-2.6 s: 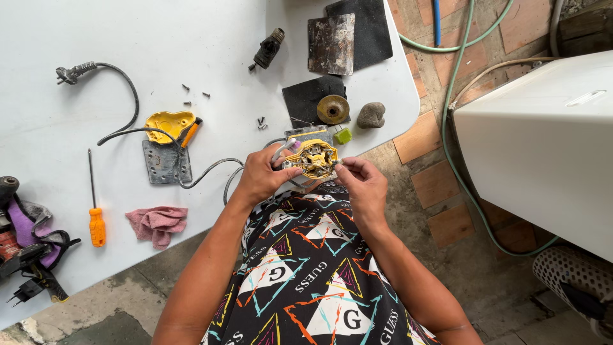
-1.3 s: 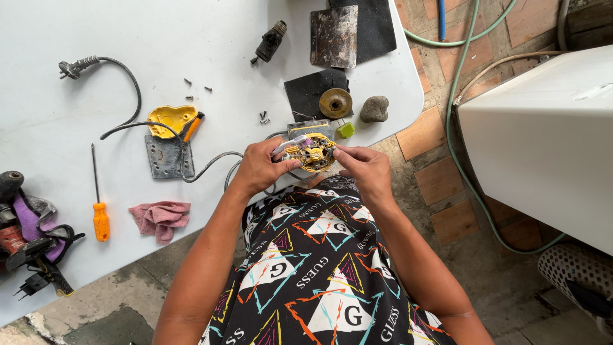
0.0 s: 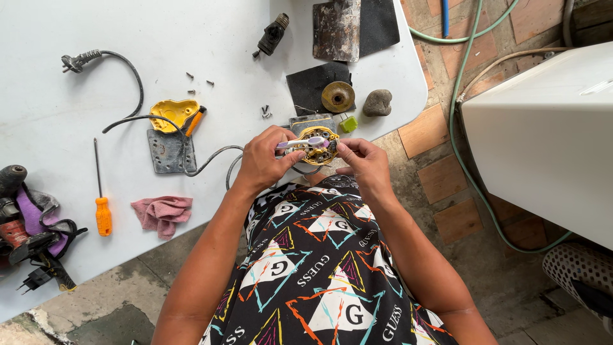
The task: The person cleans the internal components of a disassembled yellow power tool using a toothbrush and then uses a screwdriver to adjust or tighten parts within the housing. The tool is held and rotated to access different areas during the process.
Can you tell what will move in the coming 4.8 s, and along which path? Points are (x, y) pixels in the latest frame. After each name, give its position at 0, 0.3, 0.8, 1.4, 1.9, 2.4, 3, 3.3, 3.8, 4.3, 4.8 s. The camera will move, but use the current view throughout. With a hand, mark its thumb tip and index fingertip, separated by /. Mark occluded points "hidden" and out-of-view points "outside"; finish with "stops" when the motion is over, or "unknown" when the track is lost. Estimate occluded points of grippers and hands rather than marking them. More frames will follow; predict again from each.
white and purple toothbrush: (300, 143) (312, 137) (313, 133) (308, 127) (320, 106) (323, 105) (310, 90) (314, 93) (322, 98) stops
left hand: (303, 155)/(291, 148) (313, 148)/(298, 140) (316, 149)/(302, 137) (313, 143)/(299, 143) (326, 138)/(301, 139) (326, 141)/(301, 139) (314, 130)/(302, 132) (318, 136)/(299, 135) (325, 145)/(305, 132) (323, 141)/(306, 132) (325, 139)/(306, 128)

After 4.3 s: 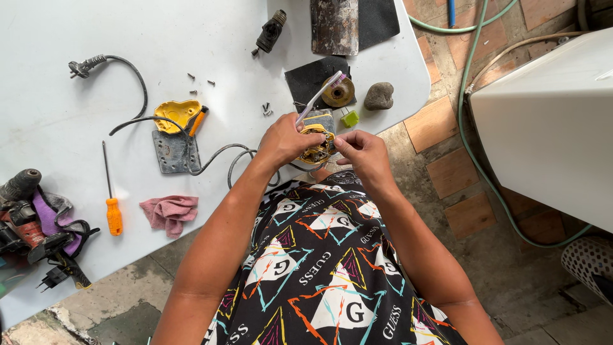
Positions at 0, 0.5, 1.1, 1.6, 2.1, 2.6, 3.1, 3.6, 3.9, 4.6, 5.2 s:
white and purple toothbrush: (317, 97) (316, 93) (314, 93) (309, 96) (309, 93) (300, 90) (304, 95) (302, 99) (326, 128) (329, 117) (332, 110)
left hand: (321, 140)/(304, 132) (323, 138)/(304, 127) (321, 139)/(306, 127) (317, 139)/(302, 131) (315, 137)/(298, 134) (306, 127)/(291, 131) (308, 129)/(294, 133) (312, 130)/(304, 127) (320, 141)/(310, 133) (323, 134)/(313, 129) (326, 134)/(314, 131)
right hand: (336, 140)/(335, 142) (337, 133)/(335, 141) (331, 134)/(330, 129) (330, 136)/(328, 134) (333, 148)/(340, 145) (327, 143)/(328, 138) (330, 142)/(334, 144) (332, 142)/(335, 142) (336, 139)/(334, 142) (337, 135)/(334, 136) (338, 133)/(334, 134)

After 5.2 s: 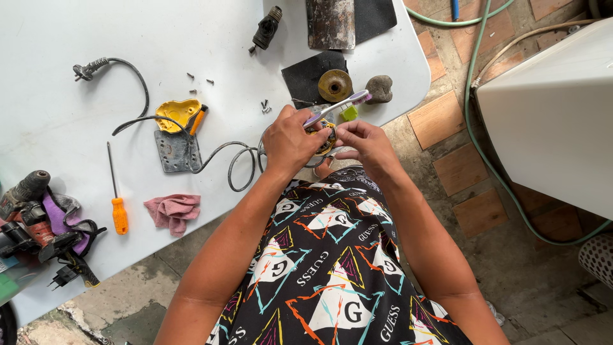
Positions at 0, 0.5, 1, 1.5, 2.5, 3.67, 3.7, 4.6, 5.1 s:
yellow corded power sander: (325, 137) (325, 138) (319, 139) (313, 141) (307, 137) (311, 131) (311, 130) (304, 192) (360, 211)
white and purple toothbrush: (334, 107) (334, 106) (323, 107) (303, 94) (288, 98) (273, 122) (273, 121) (260, 162) (315, 180)
left hand: (328, 132)/(317, 129) (328, 133)/(317, 129) (322, 130)/(312, 129) (312, 128)/(304, 125) (285, 114)/(281, 121) (258, 122)/(251, 122) (262, 123)/(255, 123) (242, 151)/(241, 140) (287, 162)/(286, 149)
right hand: (341, 131)/(337, 132) (340, 132)/(338, 128) (336, 133)/(333, 131) (325, 128)/(324, 126) (335, 146)/(327, 114) (303, 148)/(312, 109) (302, 148)/(313, 108) (288, 190)/(317, 173) (329, 210)/(378, 192)

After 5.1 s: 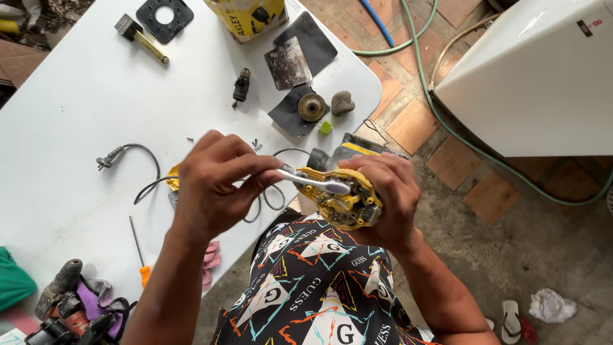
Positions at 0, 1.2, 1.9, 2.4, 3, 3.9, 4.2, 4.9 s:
yellow corded power sander: (348, 194) (382, 164) (380, 163) (397, 148) (404, 140) (413, 132) (422, 129) (428, 129)
white and purple toothbrush: (305, 180) (373, 112) (364, 100) (351, 107) (366, 134) (360, 137) (347, 118) (370, 137)
left hand: (278, 173)/(274, 162) (326, 131)/(319, 119) (318, 123)/(312, 116) (296, 132)/(291, 120) (312, 142)/(310, 132) (322, 150)/(318, 141) (319, 147)/(315, 137) (326, 148)/(322, 138)
right hand: (323, 201)/(354, 170) (361, 191)/(387, 138) (363, 194)/(380, 138) (371, 159)/(412, 124) (375, 151)/(421, 123) (381, 143)/(435, 131) (387, 148)/(445, 130) (395, 145)/(456, 129)

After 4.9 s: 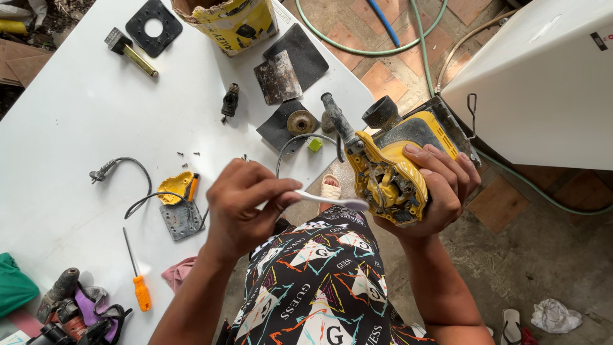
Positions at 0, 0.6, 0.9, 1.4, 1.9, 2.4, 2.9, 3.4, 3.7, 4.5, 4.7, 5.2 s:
yellow corded power sander: (397, 172) (406, 177) (402, 163) (381, 170) (418, 203) (479, 215) (463, 184) (456, 184) (457, 181) (443, 180) (442, 182) (436, 191)
white and purple toothbrush: (321, 198) (213, 205) (167, 239) (181, 243) stops
orange screwdriver with black cap: (193, 187) (193, 187) (193, 187) (193, 187) (208, 172) (210, 210) (418, 283) (438, 252) (449, 262) (429, 242) (429, 244) (437, 243)
left hand: (296, 187)/(292, 177) (219, 214)/(213, 213) (191, 244)/(186, 247) (209, 224)/(203, 224) (212, 180)/(203, 183) (220, 195)/(224, 185) (385, 273)/(383, 260) (406, 247)/(404, 234) (413, 257)/(413, 247) (399, 241)/(399, 230) (405, 245)/(403, 233) (409, 248)/(413, 235)
right hand: (364, 186)/(423, 176) (379, 178)/(425, 164) (379, 171)/(418, 153) (357, 178)/(396, 157) (398, 206)/(435, 205) (451, 223)/(513, 225) (440, 181)/(492, 179) (427, 191)/(482, 185) (430, 188)/(482, 184) (419, 203)/(471, 188) (413, 203)/(472, 183) (396, 198)/(457, 168)

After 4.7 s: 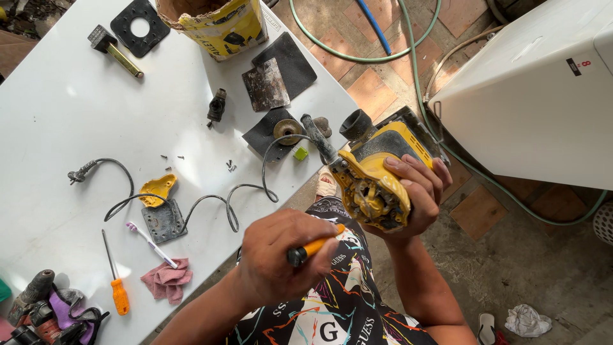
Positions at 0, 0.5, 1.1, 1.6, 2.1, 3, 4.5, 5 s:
yellow corded power sander: (378, 182) (373, 191) (353, 204) (339, 214) (344, 219) (348, 227) (335, 224) (323, 215)
orange screwdriver with black cap: (323, 241) (326, 244) (303, 252) (314, 237) (323, 230) (316, 287) (319, 301) (241, 242)
left hand: (334, 242)/(330, 231) (337, 245)/(337, 233) (312, 252)/(312, 237) (330, 240)/(323, 226) (342, 234)/(334, 219) (335, 282)/(328, 267) (297, 328)/(307, 309) (323, 260)/(327, 238)
right hand: (353, 203)/(405, 184) (338, 197)/(390, 170) (327, 223)/(360, 180) (323, 231)/(341, 188) (329, 251)/(335, 196) (339, 260)/(341, 197) (320, 245)/(339, 196) (316, 233)/(324, 190)

